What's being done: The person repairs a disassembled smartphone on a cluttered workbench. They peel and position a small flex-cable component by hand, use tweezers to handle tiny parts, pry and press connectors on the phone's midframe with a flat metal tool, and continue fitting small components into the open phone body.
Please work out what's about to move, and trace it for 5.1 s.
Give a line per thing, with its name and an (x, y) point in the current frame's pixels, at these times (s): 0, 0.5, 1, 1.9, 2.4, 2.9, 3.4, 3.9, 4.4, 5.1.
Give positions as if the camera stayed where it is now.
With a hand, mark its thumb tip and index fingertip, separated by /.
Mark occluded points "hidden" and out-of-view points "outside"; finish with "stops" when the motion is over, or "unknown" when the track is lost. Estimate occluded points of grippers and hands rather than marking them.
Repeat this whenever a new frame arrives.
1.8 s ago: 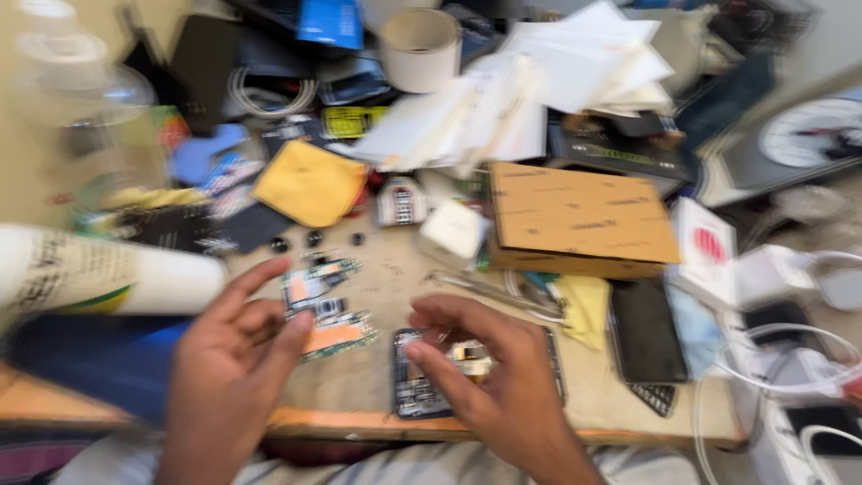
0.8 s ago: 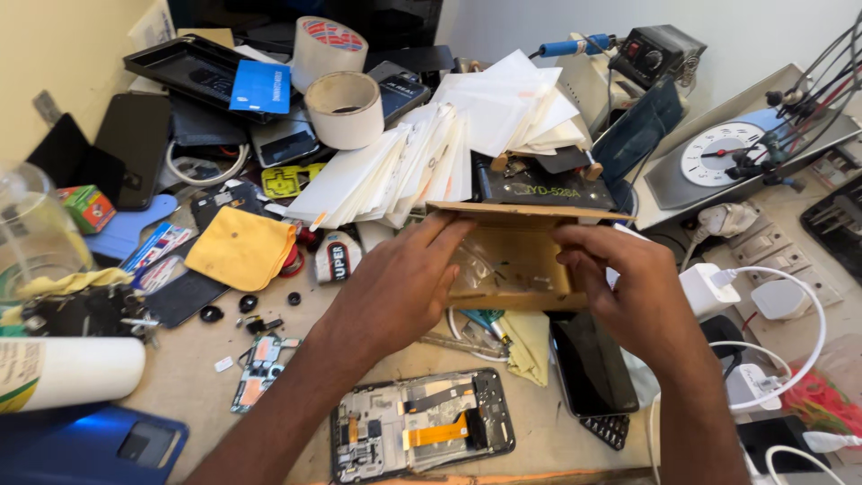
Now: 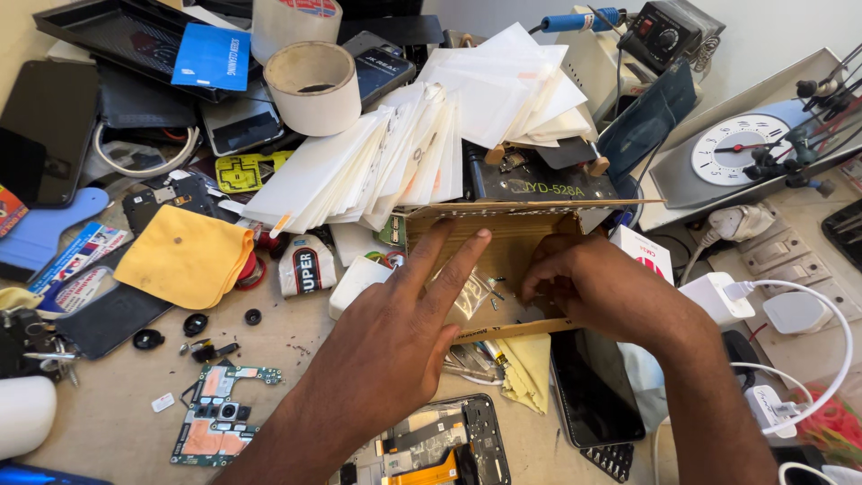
brown cardboard box: (512, 267) (506, 264) (507, 268) (523, 287) (523, 287) (523, 287) (523, 287) (523, 287) (523, 287) (542, 265)
metal tweezers: (423, 380) (423, 380) (423, 380) (423, 380) (423, 380) (423, 380) (423, 380) (423, 380) (399, 357) (430, 304)
left hand: (458, 344)/(481, 226) (457, 342)/(479, 224) (456, 338)/(470, 238) outside outside outside outside outside outside outside
right hand: (557, 307)/(519, 291) (539, 301)/(514, 278) (542, 288)/(530, 269) outside outside outside outside outside/(414, 481) (415, 390)/(416, 366) (431, 341)/(430, 322)

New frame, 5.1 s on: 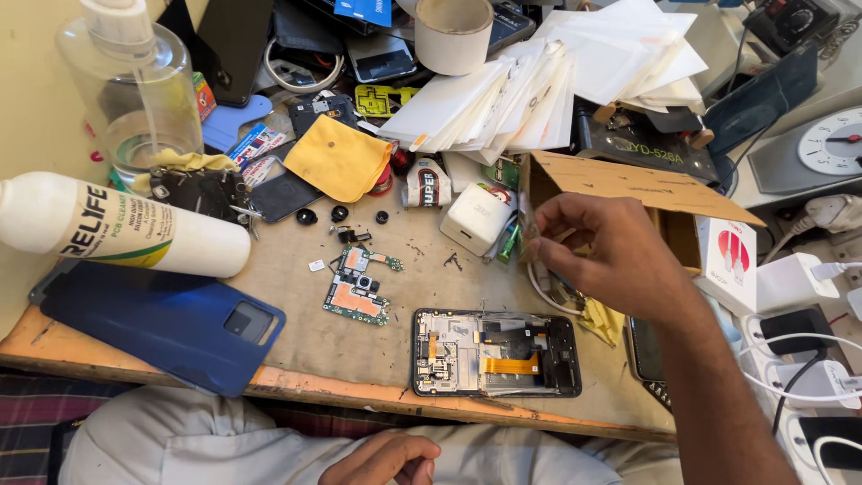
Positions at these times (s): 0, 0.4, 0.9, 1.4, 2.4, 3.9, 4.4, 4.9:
metal tweezers: (528, 226) (490, 276) stops
flat metal blade tool: hidden hidden hidden hidden (593, 293) (537, 447) (541, 454) (563, 450)
left hand: (421, 459)/(430, 445) (433, 459)/(439, 451) (457, 446)/(459, 431) (480, 451)/(483, 417) (510, 471)/(515, 459) (520, 467)/(522, 443) (524, 465)/(530, 445) (529, 463)/(530, 442)
right hand: (533, 248)/(532, 235) (540, 297)/(548, 288) (551, 288)/(558, 279) (553, 294)/(567, 289) (590, 304)/(605, 304) (543, 470)/(557, 433) (554, 462)/(575, 436) (554, 469)/(575, 458)

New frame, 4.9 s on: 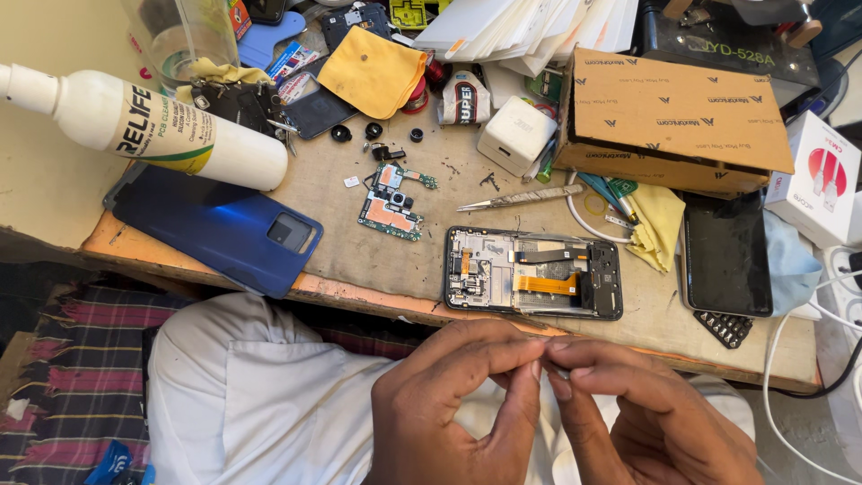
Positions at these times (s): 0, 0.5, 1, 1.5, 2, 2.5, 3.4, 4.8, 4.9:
small gold flex cable: hidden hidden hidden hidden hidden (574, 333) (543, 332) (551, 367) (552, 367)
flat metal blade tool: (574, 357) (598, 355) (603, 354) (597, 350) (604, 351) (624, 339) (557, 345) (590, 367) (593, 367)
left hand: (533, 362)/(535, 340) (566, 349)/(565, 324) (585, 342)/(579, 331) (584, 348)/(580, 328) (597, 363)/(602, 318) (555, 348)/(571, 312) (525, 341)/(524, 333) (559, 370)/(543, 356) (559, 374)/(546, 357)
right hand: (563, 374)/(585, 362) (599, 369)/(627, 321) (607, 362)/(630, 333) (604, 367)/(621, 333) (609, 375)/(634, 330) (619, 349)/(645, 310) (565, 362)/(551, 347) (587, 377)/(601, 334) (591, 377)/(608, 336)

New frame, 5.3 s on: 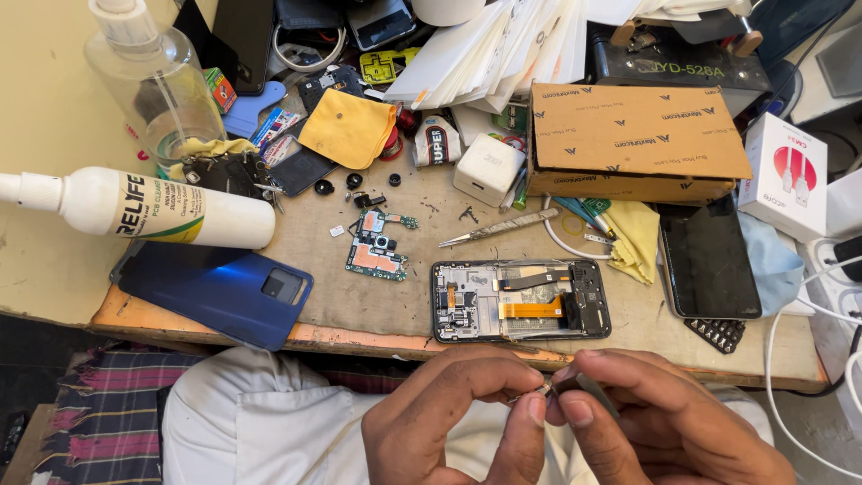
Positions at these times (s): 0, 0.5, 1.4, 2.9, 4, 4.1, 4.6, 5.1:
small gold flex cable: (529, 393) (532, 392) (532, 398) (546, 410) stops
flat metal blade tool: (585, 388) (588, 388) (585, 389) (592, 398) stops
left hand: (536, 399)/(526, 383) (542, 395)/(530, 379) (538, 405)/(533, 385) (555, 410)/(537, 397) (556, 416)/(538, 399) (556, 414)/(537, 397) (562, 418)/(543, 397) (559, 427)/(543, 391)
right hand: (582, 400)/(590, 356) (581, 401)/(589, 359) (585, 401)/(586, 362) (589, 408)/(606, 369) (591, 410)/(609, 377) (590, 410)/(609, 377) (588, 406)/(604, 377) (580, 409)/(600, 378)

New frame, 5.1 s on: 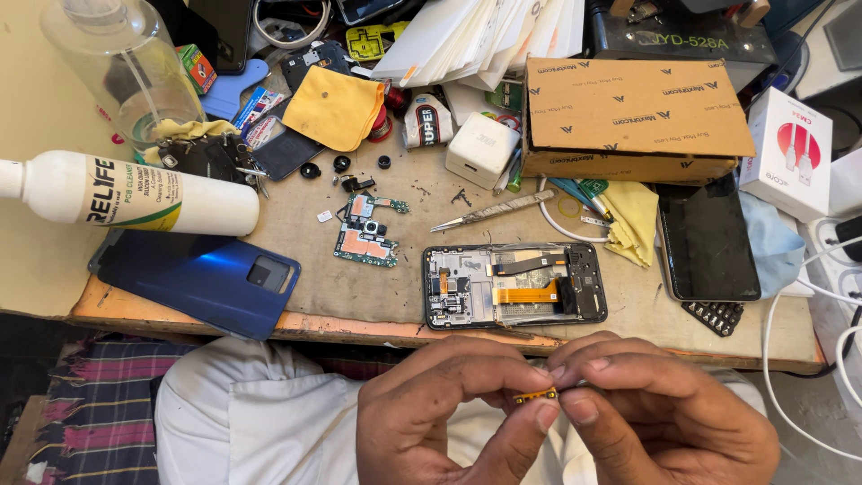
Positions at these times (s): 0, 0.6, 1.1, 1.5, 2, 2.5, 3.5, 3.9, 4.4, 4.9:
small gold flex cable: (536, 395) (538, 389) (541, 397) (542, 441) (532, 457) (518, 421) (527, 418) stops
flat metal blade tool: (586, 387) (600, 397) (611, 406) (604, 411) (594, 420) (546, 403) (559, 390) (560, 397) (570, 406) (568, 399)
left hand: (550, 411)/(534, 375) (546, 406)/(535, 375) (548, 419)/(539, 372) (545, 440)/(551, 403) (541, 461)/(538, 424) (523, 422)/(521, 398) (532, 417)/(527, 392) (526, 415)/(528, 393) (530, 425)/(536, 401) (530, 422)/(539, 402)
right hand: (573, 392)/(594, 360) (565, 401)/(569, 377) (569, 401)/(570, 392) (562, 435)/(563, 427) (553, 446)/(551, 440) (563, 412)/(548, 390) (571, 400)/(583, 373) (565, 409)/(581, 389) (572, 410)/(593, 393) (571, 408)/(588, 389)

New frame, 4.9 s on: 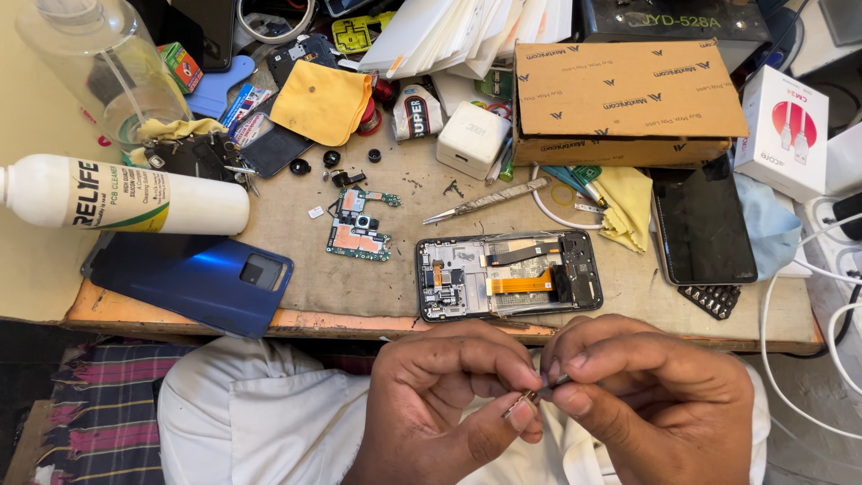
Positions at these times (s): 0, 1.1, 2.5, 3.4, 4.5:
small gold flex cable: (519, 403) (517, 411) (531, 439) (544, 457) (533, 464)
flat metal blade tool: (558, 384) (558, 393) (564, 418) hidden (604, 480)
left hand: (519, 407)/(527, 387) (519, 413)/(523, 390) (530, 435)/(532, 413) (541, 450)/(538, 418) (518, 452)/(520, 435)
right hand: (561, 393)/(577, 373) (561, 401)/(578, 390) (567, 427)/(583, 406) (557, 434)/(573, 411) (550, 423)/(559, 412)

